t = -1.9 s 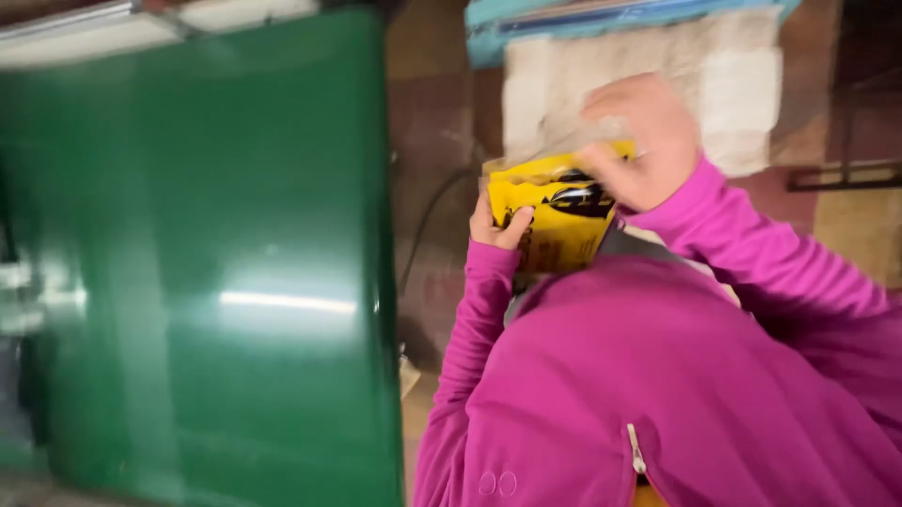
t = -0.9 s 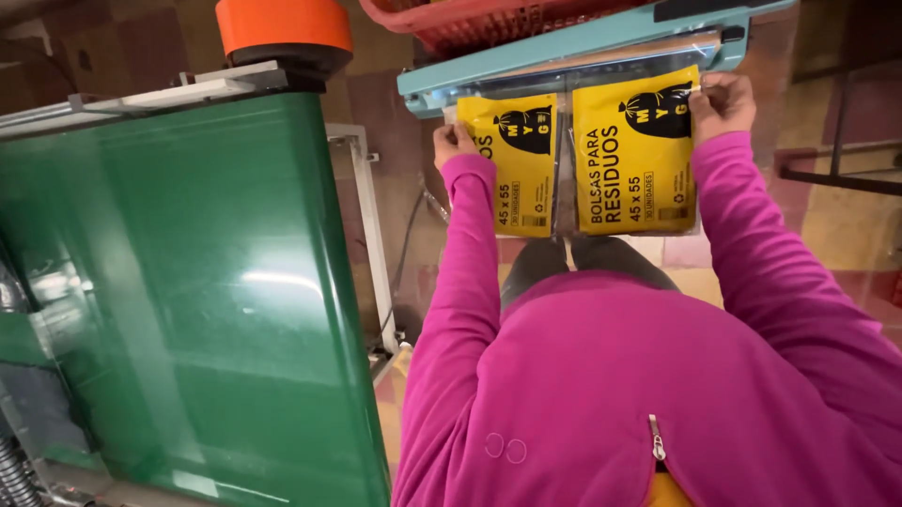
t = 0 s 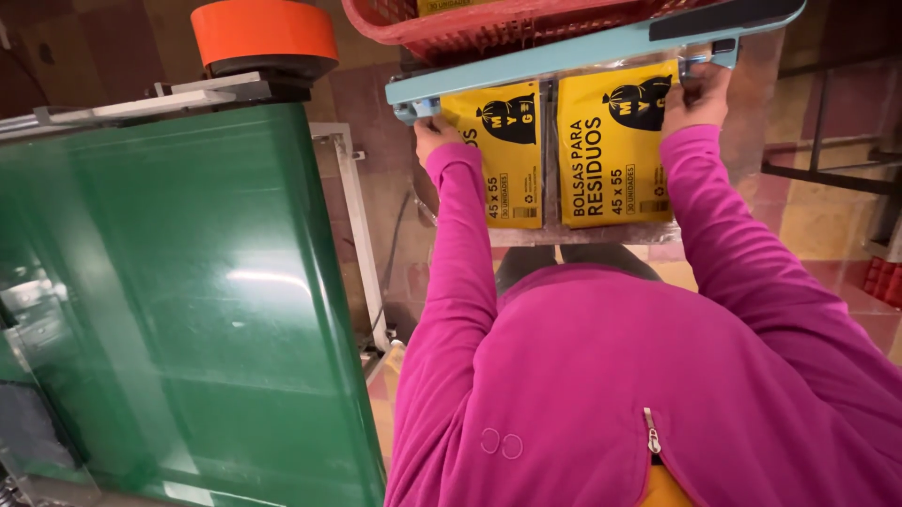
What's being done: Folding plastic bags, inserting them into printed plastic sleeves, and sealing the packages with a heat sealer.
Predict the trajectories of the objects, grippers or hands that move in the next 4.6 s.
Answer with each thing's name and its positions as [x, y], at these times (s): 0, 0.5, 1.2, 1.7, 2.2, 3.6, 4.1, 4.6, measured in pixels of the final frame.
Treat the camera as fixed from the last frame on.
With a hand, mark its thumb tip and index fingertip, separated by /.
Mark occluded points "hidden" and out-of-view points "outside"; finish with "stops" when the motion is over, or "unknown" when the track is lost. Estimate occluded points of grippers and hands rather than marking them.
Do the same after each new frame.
light blue heat sealer: [578, 59] [578, 59] [578, 59] [578, 59] [570, 58] [568, 73] stops
left hand: [437, 115]/[436, 120] [442, 118]/[436, 124] [601, 177]/[573, 119] [585, 169]/[552, 117] [606, 156]/[592, 102] [553, 215]/[518, 169] [506, 232]/[507, 210] [500, 238]/[502, 221]
right hand: [678, 86]/[695, 70] [686, 95]/[704, 79] [671, 67]/[689, 70] [675, 65]/[684, 69] [635, 38]/[642, 30] [606, 48]/[626, 32] [614, 50]/[627, 39] [614, 47]/[632, 37]

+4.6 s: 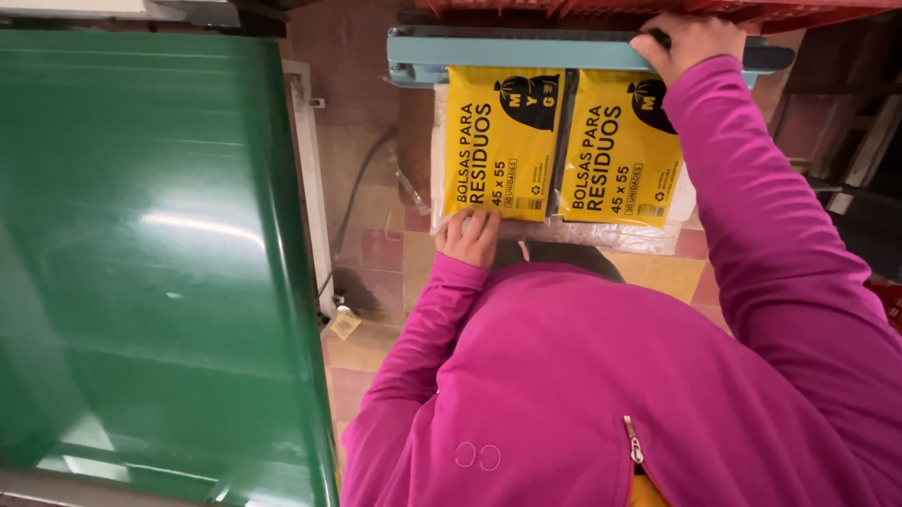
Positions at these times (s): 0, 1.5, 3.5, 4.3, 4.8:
light blue heat sealer: [581, 55] outside stops
stack of black plastic bags: hidden outside [157, 293] [144, 327] [153, 247]
left hand: [489, 229]/[494, 211] [492, 157]/[454, 136] [315, 325]/[289, 316] [249, 354]/[237, 344] [209, 306]/[218, 300]
right hand: [636, 38]/[654, 31] [668, 121]/[718, 108] outside [279, 244]/[251, 246] [38, 196]/outside

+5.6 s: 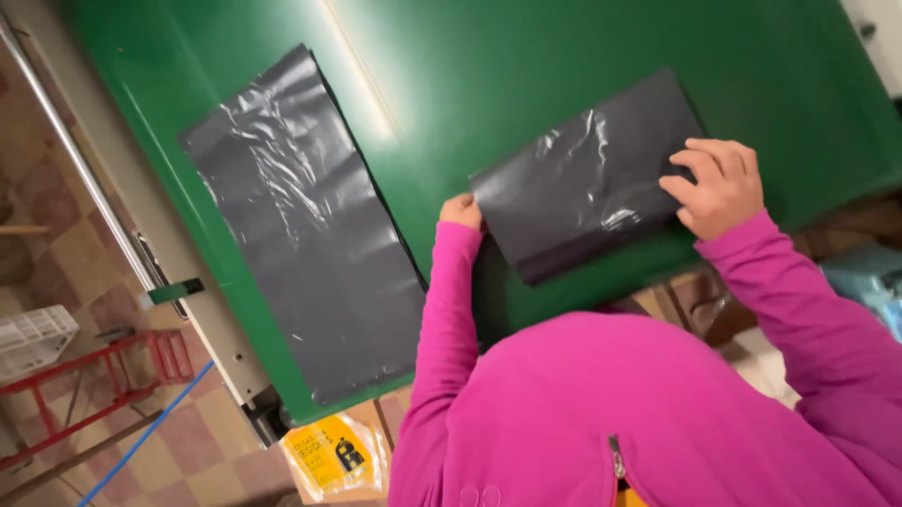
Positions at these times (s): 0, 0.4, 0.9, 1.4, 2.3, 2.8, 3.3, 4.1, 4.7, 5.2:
stack of black plastic bags: [585, 176] [617, 185] [605, 190] [623, 196] [570, 226] stops
stack of black plastic bags: [307, 225] [307, 225] [307, 225] [307, 225] [352, 253] [385, 233] [397, 193] [392, 252] [415, 276] [463, 235]
left hand: [480, 197]/[485, 196] [572, 183]/[548, 142] [550, 271]/[545, 263] [545, 171]/[530, 174] [411, 372]/[365, 342] [316, 309]/[310, 301] [307, 252]/[306, 254] [281, 273]/[279, 267] [393, 366]/[397, 350] [392, 249]/[378, 249]
right hand: [684, 189]/[670, 178] [556, 208]/[567, 145] [584, 279]/[572, 234] [674, 212]/[666, 197] [427, 290]/[439, 291] [486, 203]/[502, 219] [384, 100]/[383, 62] [436, 290]/[422, 286] [418, 353]/[390, 341] [496, 258]/[483, 258]

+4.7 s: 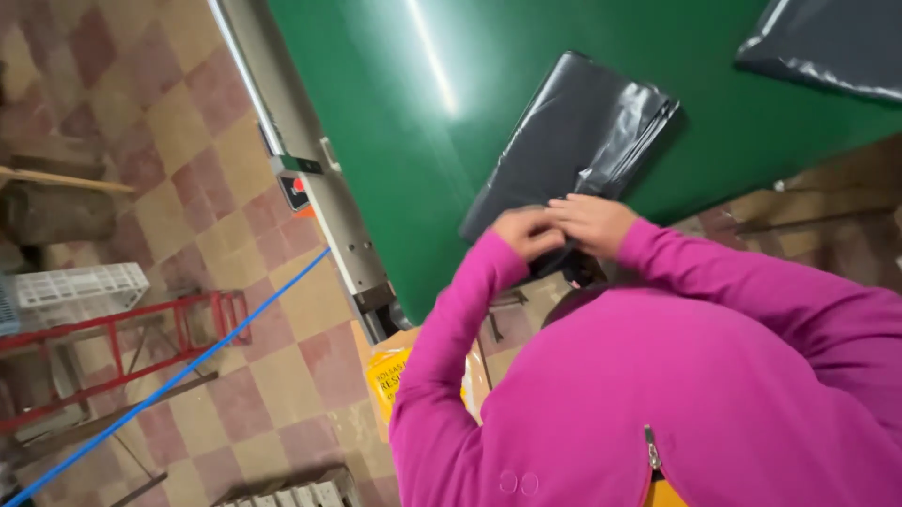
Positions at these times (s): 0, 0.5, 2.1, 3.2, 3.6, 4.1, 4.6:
stack of black plastic bags: [575, 158] [618, 117] [583, 184] [564, 219] [557, 242] [544, 233] [542, 242]
yellow printed plastic sleeve: [395, 380] [395, 380] [412, 382] [476, 158] [482, 161] stops
left hand: [559, 239]/[562, 224] [556, 122]/[534, 129] [396, 394]/[397, 388] [567, 169]/[537, 147] [552, 147]/[546, 144] [507, 223]/[489, 223] [498, 240]/[489, 236]
right hand: [575, 241]/[549, 219] [676, 135]/[653, 144] [635, 140]/[638, 127] [627, 203]/[619, 179] [608, 224]/[598, 197] [591, 160]/[582, 152] [579, 155]/[576, 157]

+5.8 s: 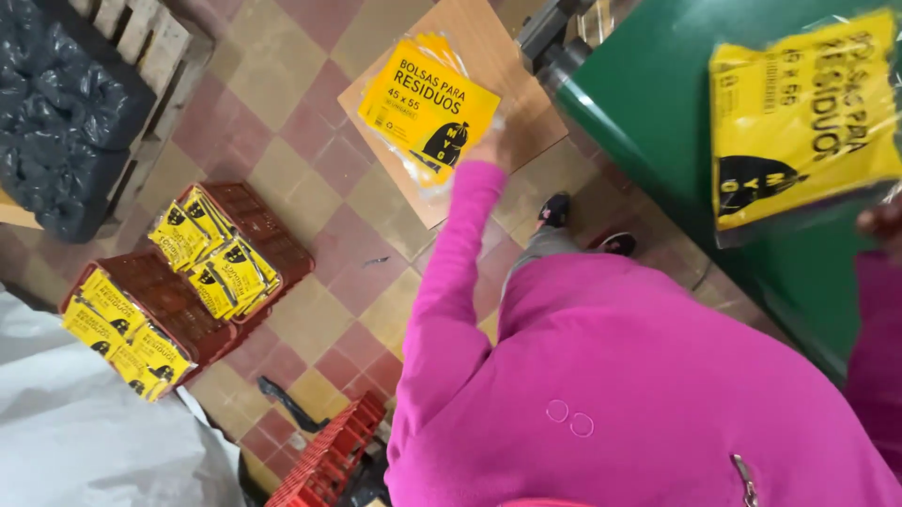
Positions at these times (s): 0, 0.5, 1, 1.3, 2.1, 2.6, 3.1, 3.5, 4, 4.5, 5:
stack of black plastic bags: hidden hidden outside outside outside outside outside [856, 417] hidden hidden hidden
yellow printed plastic sleeve: [427, 110] [443, 108] [502, 83] outside outside outside outside outside outside [852, 181] [817, 176]
left hand: [515, 152]/[508, 139] [486, 140]/[481, 135] [545, 117]/[547, 110] outside outside outside [876, 293]/[875, 270] [803, 360]/[808, 353] outside [885, 246]/[901, 219] [872, 236]/[898, 168]

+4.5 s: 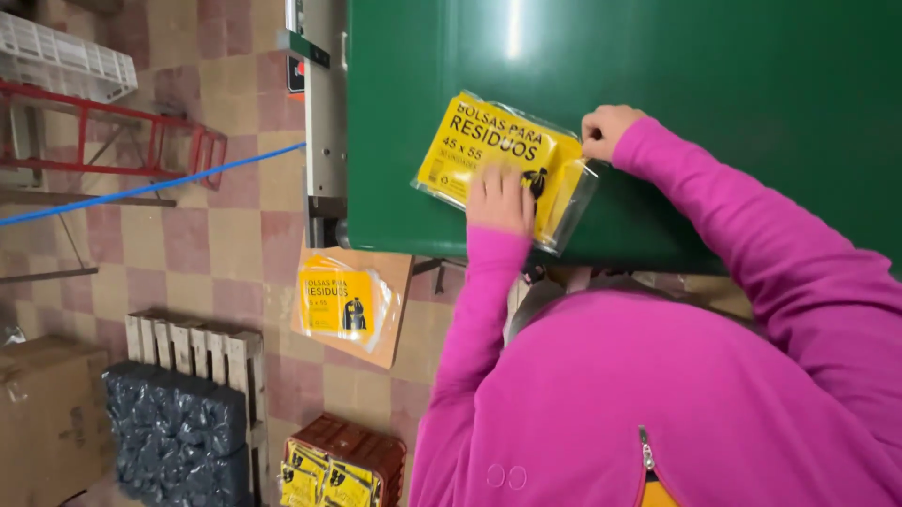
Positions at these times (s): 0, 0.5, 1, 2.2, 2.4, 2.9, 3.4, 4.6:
light blue heat sealer: outside outside outside outside outside outside outside [891, 501]
yellow printed plastic sleeve: [503, 166] [504, 171] [495, 182] outside [821, 506] [865, 486] [857, 475] outside
left hand: [528, 193]/[516, 175] [547, 181]/[513, 142] [535, 201]/[510, 160] [871, 500]/[871, 490] [893, 480]/[876, 475] outside outside outside
right hand: [583, 149]/[589, 144] [582, 161]/[590, 148] [580, 152]/[585, 146] outside outside outside outside outside

